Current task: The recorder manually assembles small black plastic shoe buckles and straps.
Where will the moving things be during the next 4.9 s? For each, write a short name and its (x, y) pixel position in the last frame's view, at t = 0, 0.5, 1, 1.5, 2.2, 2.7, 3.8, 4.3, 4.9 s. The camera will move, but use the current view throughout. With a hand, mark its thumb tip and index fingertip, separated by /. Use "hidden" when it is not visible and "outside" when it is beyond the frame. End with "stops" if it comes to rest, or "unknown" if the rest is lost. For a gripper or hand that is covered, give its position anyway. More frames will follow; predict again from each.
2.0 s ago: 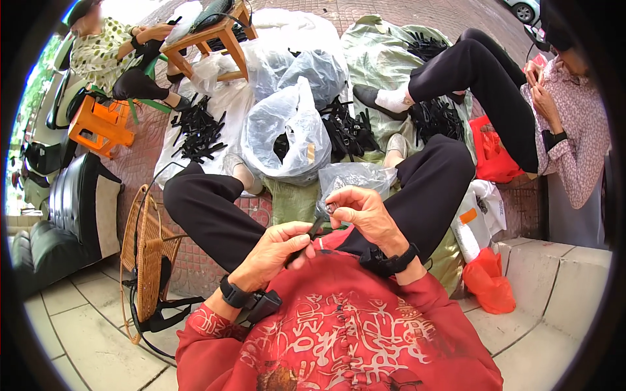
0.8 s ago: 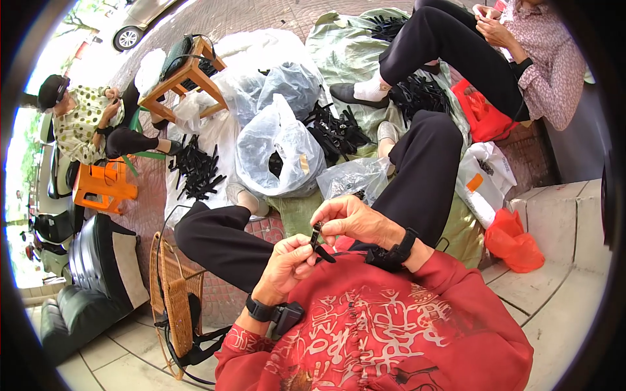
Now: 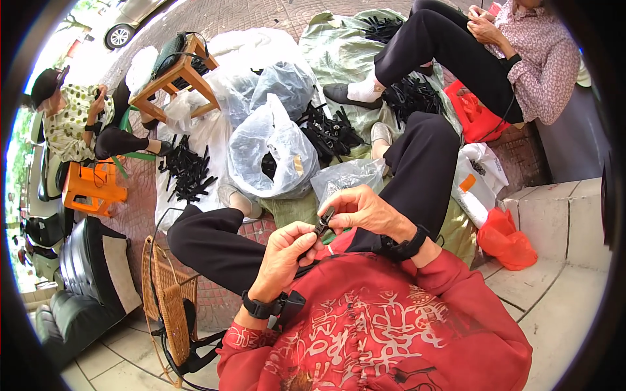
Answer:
black shoe strap: (323, 225) (328, 222) (339, 219) (334, 233) (342, 240) (335, 240) (344, 249) (347, 251) (343, 254)
small metal buckle: (321, 228) (322, 229) (325, 221) (330, 230) (336, 244) hidden (338, 254) stops
left hand: (312, 233)/(316, 235) (314, 233)/(319, 235) (306, 220)/(306, 215) (324, 235)/(325, 238) (321, 254)/(327, 252) (326, 244)/(328, 244) (331, 254)/(332, 257) (330, 250)/(331, 254) (323, 265)/(329, 262)
right hand: (332, 223)/(321, 215) (332, 232)/(321, 223) (334, 227)/(328, 213) (336, 237)/(328, 229) (344, 248)/(334, 236) (338, 248)/(329, 234) (348, 252)/(335, 244) (346, 252)/(332, 246) (343, 257)/(331, 250)

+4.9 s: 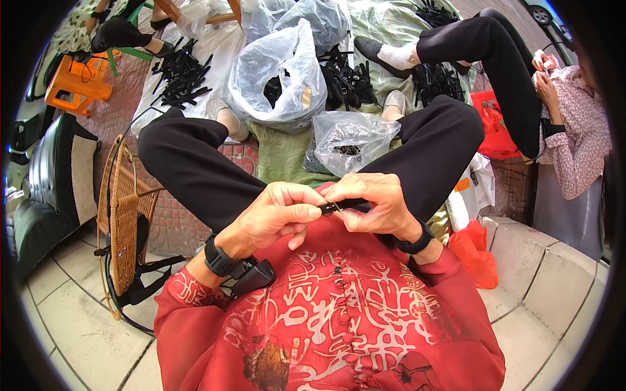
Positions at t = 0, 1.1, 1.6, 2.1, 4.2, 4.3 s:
black shoe strap: (342, 204) (329, 208) (326, 209) (322, 212) (322, 182) (323, 182)
small metal buckle: (335, 206) (322, 207) (320, 210) (318, 212) (328, 175) (329, 175)
left hand: (317, 210)/(324, 209) (314, 207)/(316, 203) (311, 212)/(312, 211) (306, 211)/(305, 210) (320, 179)/(323, 179) (318, 180)/(323, 184)
right hand: (340, 208)/(332, 195) (331, 210)/(325, 199) (330, 211)/(325, 200) (329, 216)/(324, 202) (342, 182)/(340, 173) (343, 183)/(341, 174)

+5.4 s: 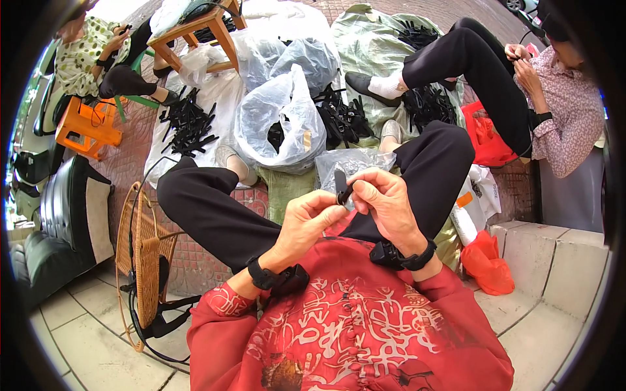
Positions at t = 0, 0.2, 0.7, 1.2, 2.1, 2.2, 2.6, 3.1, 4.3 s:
black shoe strap: (342, 192) (339, 197) (335, 186) (336, 177) (334, 176) (336, 175) (336, 177) (333, 173) (337, 182)
small metal buckle: (345, 195) (343, 195) (339, 189) (334, 181) hidden hidden hidden (333, 172) (343, 188)
left hand: (335, 205)/(338, 198) (332, 198)/(344, 198) (332, 195)/(332, 181) (330, 190)/(327, 177) (331, 187)/(327, 182) (331, 186)/(327, 181) (333, 186)/(330, 182) (329, 180)/(325, 176) (338, 196)/(339, 189)
right hand: (358, 184)/(350, 182) (360, 180)/(352, 180) (351, 182)/(356, 171) (346, 173)/(349, 162) (340, 181)/(342, 167) (341, 180)/(342, 164) (342, 181)/(340, 165) (339, 182)/(338, 170) (350, 191)/(347, 181)

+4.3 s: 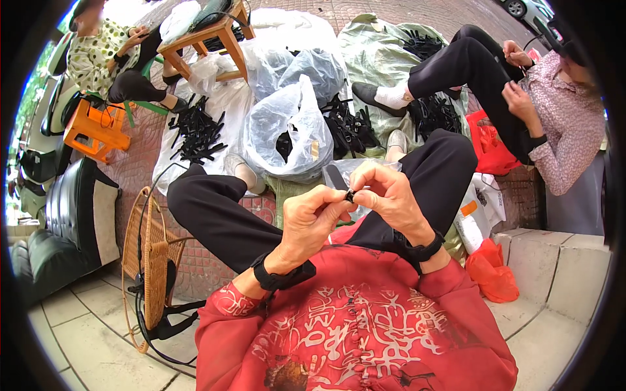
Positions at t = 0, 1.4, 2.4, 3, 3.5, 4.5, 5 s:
black shoe strap: (344, 191) (352, 215) (352, 216) (350, 209) (346, 236) (327, 177) (321, 157)
small metal buckle: (350, 196) (353, 216) (351, 215) (348, 210) (345, 237) hidden hidden
left hand: (345, 204)/(346, 197) (345, 219)/(345, 209) (344, 216)/(350, 207) (341, 214)/(338, 203) (344, 242)/(334, 252) (337, 241)/(341, 246) (323, 147)/(326, 150)
right hand: (357, 199)/(354, 190) (359, 206)/(352, 206) (359, 206)/(362, 204) (362, 198)/(362, 200) (355, 226)/(368, 240) (346, 239)/(353, 242) (328, 180)/(324, 184)

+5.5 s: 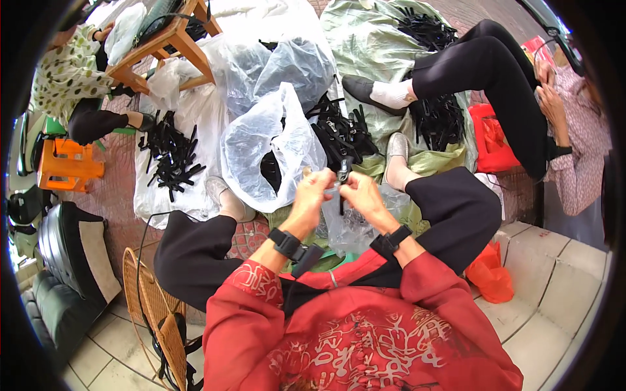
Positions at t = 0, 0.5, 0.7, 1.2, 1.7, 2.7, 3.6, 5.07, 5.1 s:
black shoe strap: hidden hidden hidden hidden (267, 173) (336, 225) (354, 246) (343, 258) (337, 259)
left hand: (323, 171)/(328, 174) (279, 178)/(272, 175) (280, 178)/(276, 174) (260, 173)/(259, 174) (271, 189)/(275, 189) (329, 243)/(337, 244) (317, 255)/(327, 240) (327, 255)/(337, 236) (326, 254)/(336, 235)
right hand: (339, 187)/(345, 192) (354, 169)/(354, 169) (368, 236)/(371, 243) (347, 211)/(349, 201) (347, 205)/(346, 210) (341, 269)/(339, 262) (353, 244)/(340, 242) (340, 262)/(341, 256) (340, 264)/(341, 257)

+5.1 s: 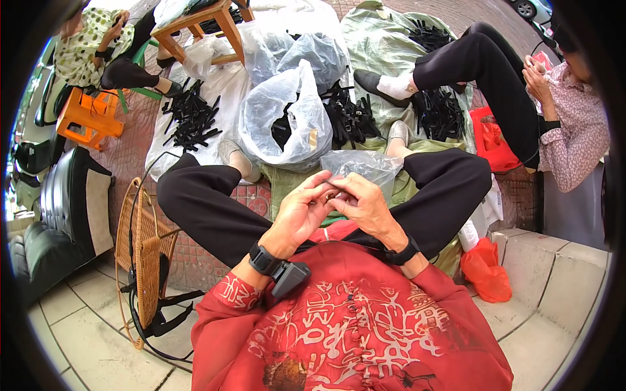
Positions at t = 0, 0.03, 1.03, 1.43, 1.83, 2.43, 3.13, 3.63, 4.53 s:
black shoe strap: (338, 193) (332, 193) (338, 175) (334, 175) (325, 182) (325, 187) (322, 194) (321, 196) (327, 193)
small metal buckle: (329, 196) (329, 196) (328, 189) (320, 185) (305, 175) (307, 181) (310, 186) (317, 193) (327, 184)
left hand: (323, 186)/(335, 172) (322, 186)/(334, 172) (322, 190)/(327, 184) (312, 187)/(317, 183) (299, 177)/(301, 173) (300, 180)/(302, 174) (303, 182)/(308, 179) (310, 186)/(311, 182) (324, 190)/(326, 187)
right hand: (335, 197)/(337, 190) (335, 198)/(336, 191) (346, 185)/(343, 179) (341, 190)/(339, 187) (336, 196)/(335, 193) (334, 197)/(333, 196) (332, 200)/(327, 191) (331, 201)/(327, 198) (333, 197)/(333, 181)

